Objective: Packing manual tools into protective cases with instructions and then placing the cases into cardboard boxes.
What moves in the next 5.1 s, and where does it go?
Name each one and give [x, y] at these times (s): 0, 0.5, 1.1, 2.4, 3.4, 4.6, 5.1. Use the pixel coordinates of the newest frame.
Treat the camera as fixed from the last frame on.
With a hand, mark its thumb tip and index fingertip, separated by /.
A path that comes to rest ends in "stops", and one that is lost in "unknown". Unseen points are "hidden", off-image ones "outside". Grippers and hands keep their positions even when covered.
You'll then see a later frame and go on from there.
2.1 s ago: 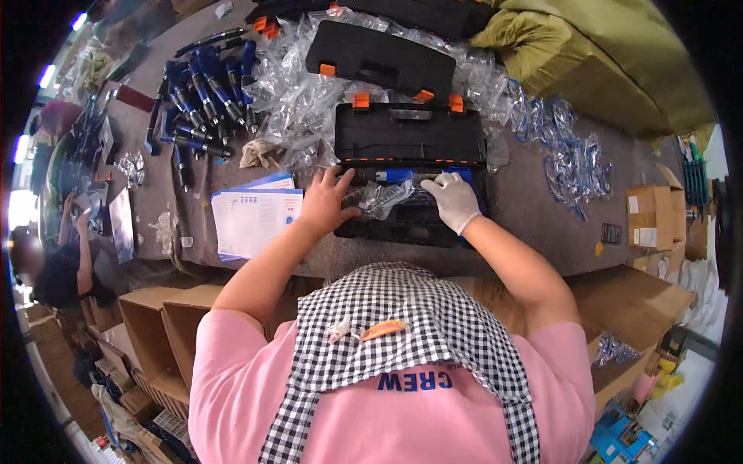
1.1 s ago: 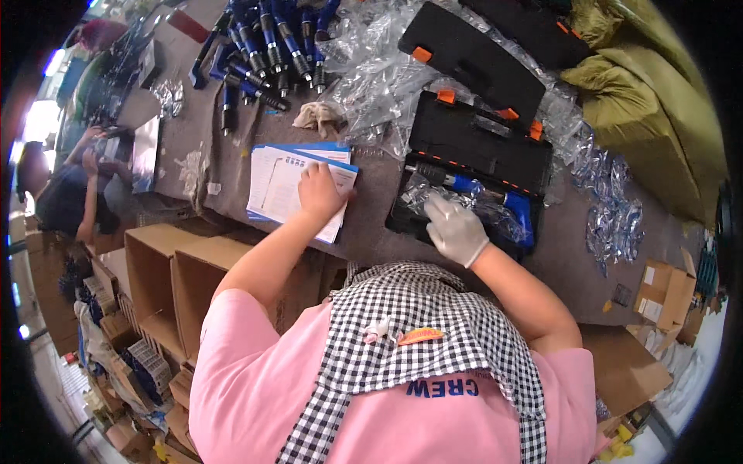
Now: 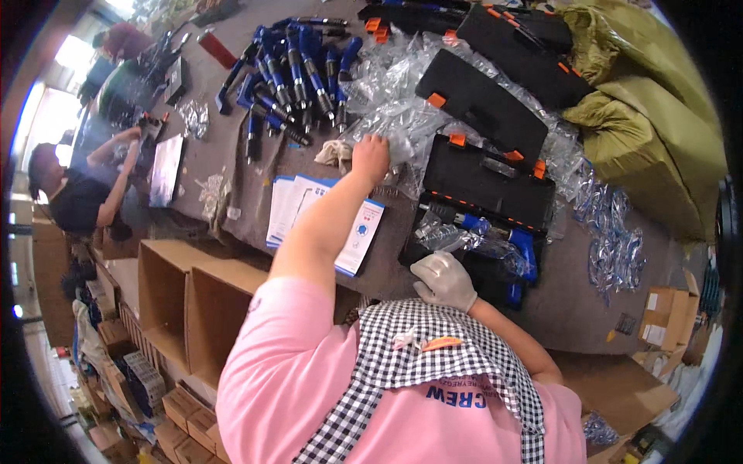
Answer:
black tool case with orange latches: [481, 215] [481, 215] [481, 215] [481, 228] [486, 254] [502, 214] [508, 231]
white and blue instruction sheet: [334, 225] [334, 225] [329, 224] [482, 207] hidden hidden hidden
small clear bag of metal parts: [374, 137] [315, 178] [315, 188] stops
left hand: [384, 152]/[384, 141] [340, 222]/[329, 189] [350, 246]/[340, 244] [442, 133]/[422, 120] [468, 267]/[489, 232] [451, 204]/[463, 178] [491, 239]/[496, 211]
right hand: [419, 283]/[417, 270] [397, 288]/[396, 278] [394, 291]/[394, 281] [494, 253]/[494, 234] [533, 318]/[544, 299] [539, 244]/[548, 228] [538, 264]/[547, 255]

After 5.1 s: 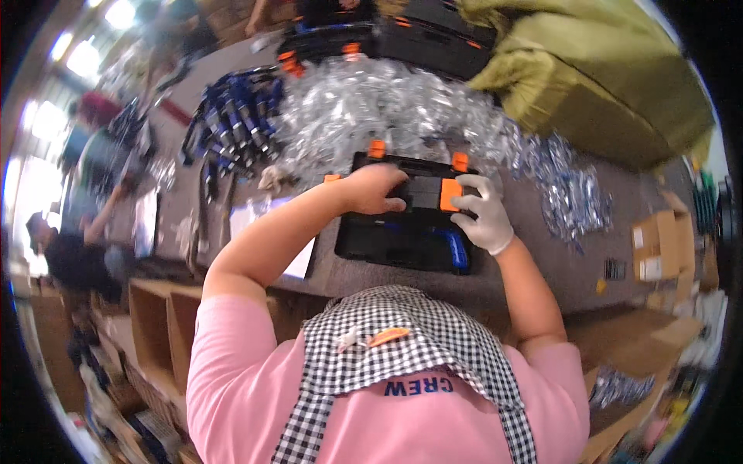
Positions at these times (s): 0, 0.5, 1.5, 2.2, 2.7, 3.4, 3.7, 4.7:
black tool case with orange latches: [412, 194] [166, 333] [255, 343] hidden hidden hidden hidden hidden
black tool case with orange latches: [404, 230] [404, 230] [404, 230] [410, 214] stops
small clear bag of metal parts: hidden hidden hidden [313, 166] [353, 235] [383, 237] [382, 239] [372, 241]
bagged blue safety glasses: hidden hidden hidden hidden [548, 212] [433, 249] [410, 243] [407, 238]
left hand: [401, 207]/[403, 182] [192, 370]/[187, 363] [241, 326]/[238, 333] [323, 170]/[322, 172] [338, 250]/[340, 248] [377, 249]/[375, 238] [375, 257]/[380, 249] [301, 230]/[296, 232]
right hand: [457, 218]/[457, 203] [369, 242]/[362, 223] [366, 271]/[364, 261] [461, 262]/[471, 244] [535, 215]/[551, 208] [425, 236]/[415, 244] [407, 251]/[415, 232] [396, 251]/[398, 228]

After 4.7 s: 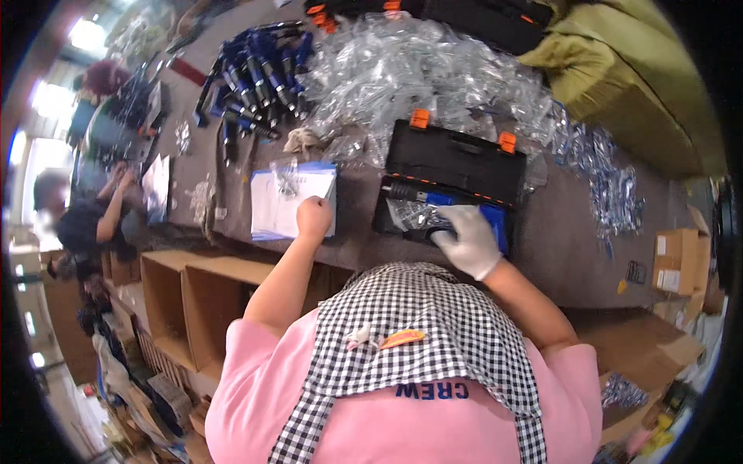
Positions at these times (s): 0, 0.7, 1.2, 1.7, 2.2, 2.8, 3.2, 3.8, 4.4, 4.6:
black tool case with orange latches: [450, 188] [450, 188] [450, 188] [448, 197] [446, 191] [456, 228] [462, 233] [454, 248] [451, 250] [451, 256]
white and blue instruction sheet: [295, 203] [456, 184] [455, 190] [454, 186] [451, 186] hidden hidden hidden hidden hidden
bagged blue safety glasses: [447, 219] [482, 239] [482, 239] hidden hidden hidden hidden hidden hidden hidden
left hand: [327, 200]/[322, 203] [442, 197]/[447, 175] [445, 199]/[451, 175] [413, 125]/[398, 128] [409, 122]/[395, 114] [393, 270]/[414, 224] [440, 231]/[457, 212] [392, 243]/[401, 204] [395, 236]/[406, 213] [392, 234]/[397, 203]
right hand: [438, 235]/[441, 209] [499, 189]/[501, 198] [501, 190]/[515, 181] [463, 229]/[465, 215] [466, 218]/[465, 211] [491, 275]/[500, 257] [499, 288]/[505, 260] [503, 261]/[500, 233] [502, 256]/[503, 238] [502, 265]/[505, 251]

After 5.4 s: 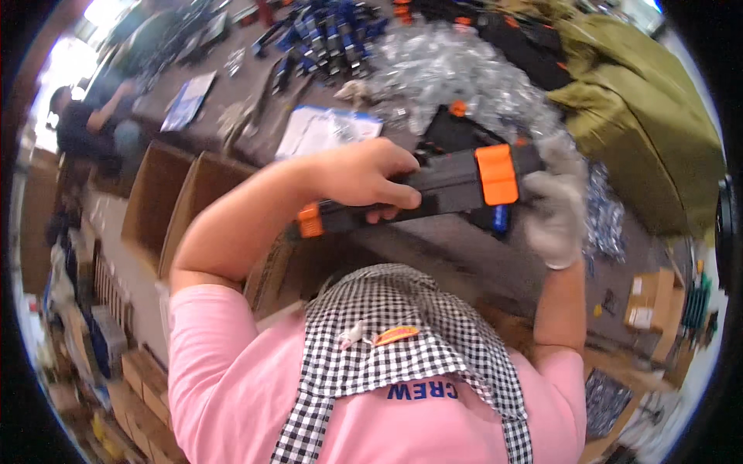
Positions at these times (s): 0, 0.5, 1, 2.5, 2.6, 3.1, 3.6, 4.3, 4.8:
black tool case with orange latches: [424, 188] [239, 216] [275, 247] hidden hidden hidden hidden hidden hidden
small clear bag of metal parts: hidden hidden hidden [377, 106] [377, 106] [423, 177] [431, 182] [432, 166] [432, 166]
bagged blue safety glasses: hidden hidden hidden [573, 189] [573, 186] [566, 183] [572, 178] [476, 207] [464, 204]
left hand: [415, 205]/[397, 204] [246, 241]/[247, 243] [282, 273]/[277, 274] [370, 120]/[367, 107] [370, 120]/[366, 108] [399, 177]/[402, 174] [415, 194]/[415, 188] [458, 207]/[466, 192] [452, 204]/[451, 189]
right hand: [528, 202]/[525, 178] [386, 192]/[374, 177] [385, 205]/[375, 192] [561, 191]/[575, 188] [561, 184]/[574, 182] [563, 196]/[572, 190] [563, 179]/[574, 170] [477, 205]/[478, 199] [472, 211]/[472, 201]

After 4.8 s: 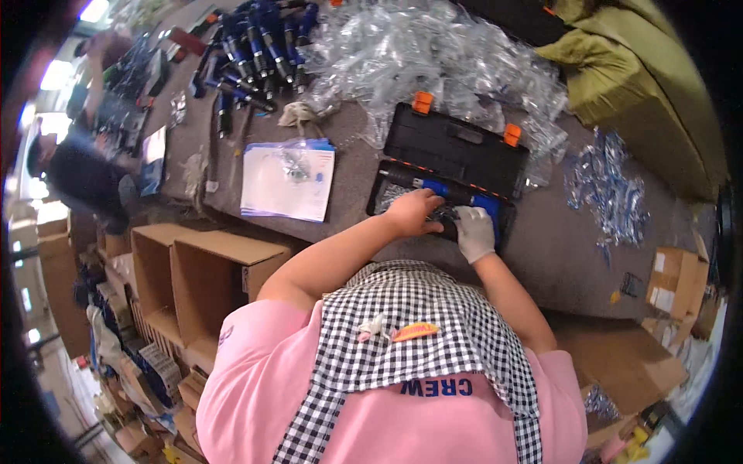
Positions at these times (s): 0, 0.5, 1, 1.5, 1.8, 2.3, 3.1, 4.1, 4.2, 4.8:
black tool case with orange latches: [447, 176] [447, 176] [447, 176] [447, 176] [447, 176] [447, 176] [437, 183] [445, 196] [444, 198] [441, 204]
white and blue instruction sheet: [287, 181] [283, 181] [286, 181] [283, 182] [371, 186] [440, 177] [437, 171] [423, 190] [422, 192] hidden
left hand: [432, 222]/[430, 202] [325, 205]/[301, 194] [330, 195]/[301, 180] [305, 184]/[305, 189] [410, 201]/[411, 193] [440, 193]/[448, 168] [394, 99]/[382, 95] [392, 167]/[383, 138] [390, 173]/[383, 143] [389, 249]/[402, 204]
right hand: [459, 220]/[457, 208] [465, 223]/[464, 199] [440, 212]/[438, 193] [394, 211]/[396, 197] [411, 173]/[419, 182] [485, 179]/[486, 187] [446, 215]/[447, 199] [435, 213]/[446, 186] [436, 216]/[445, 190] [499, 269]/[508, 253]

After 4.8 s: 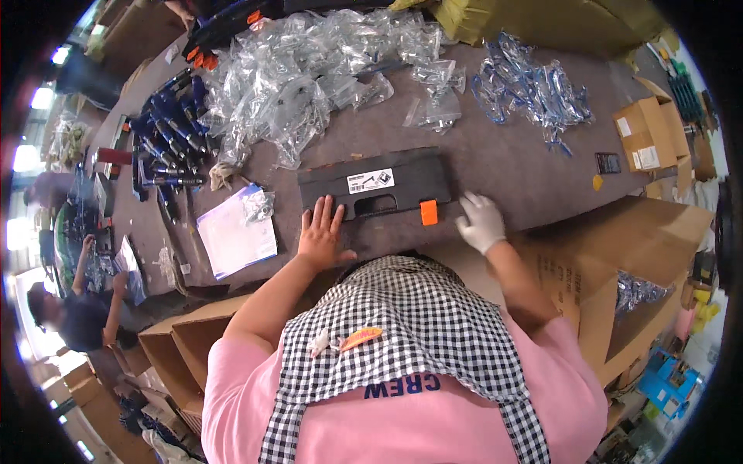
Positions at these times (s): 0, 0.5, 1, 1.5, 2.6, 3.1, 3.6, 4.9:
black tool case with orange latches: [375, 188] [372, 192] [375, 190] [296, 245] [308, 325] [298, 337] [293, 325] [270, 325]
left hand: [349, 250]/[339, 205] [334, 235]/[341, 197] [341, 220]/[341, 191] [326, 251]/[311, 255] [320, 332]/[316, 330] [312, 328]/[312, 330] [308, 329]/[301, 323] [272, 327]/[268, 330]
right hand: [461, 219]/[462, 200] [424, 206]/[405, 180] [423, 208]/[407, 177] [469, 173]/[473, 151] [377, 227]/[375, 213] [379, 235]/[381, 222] [381, 225]/[379, 211] [404, 189]/[401, 176]

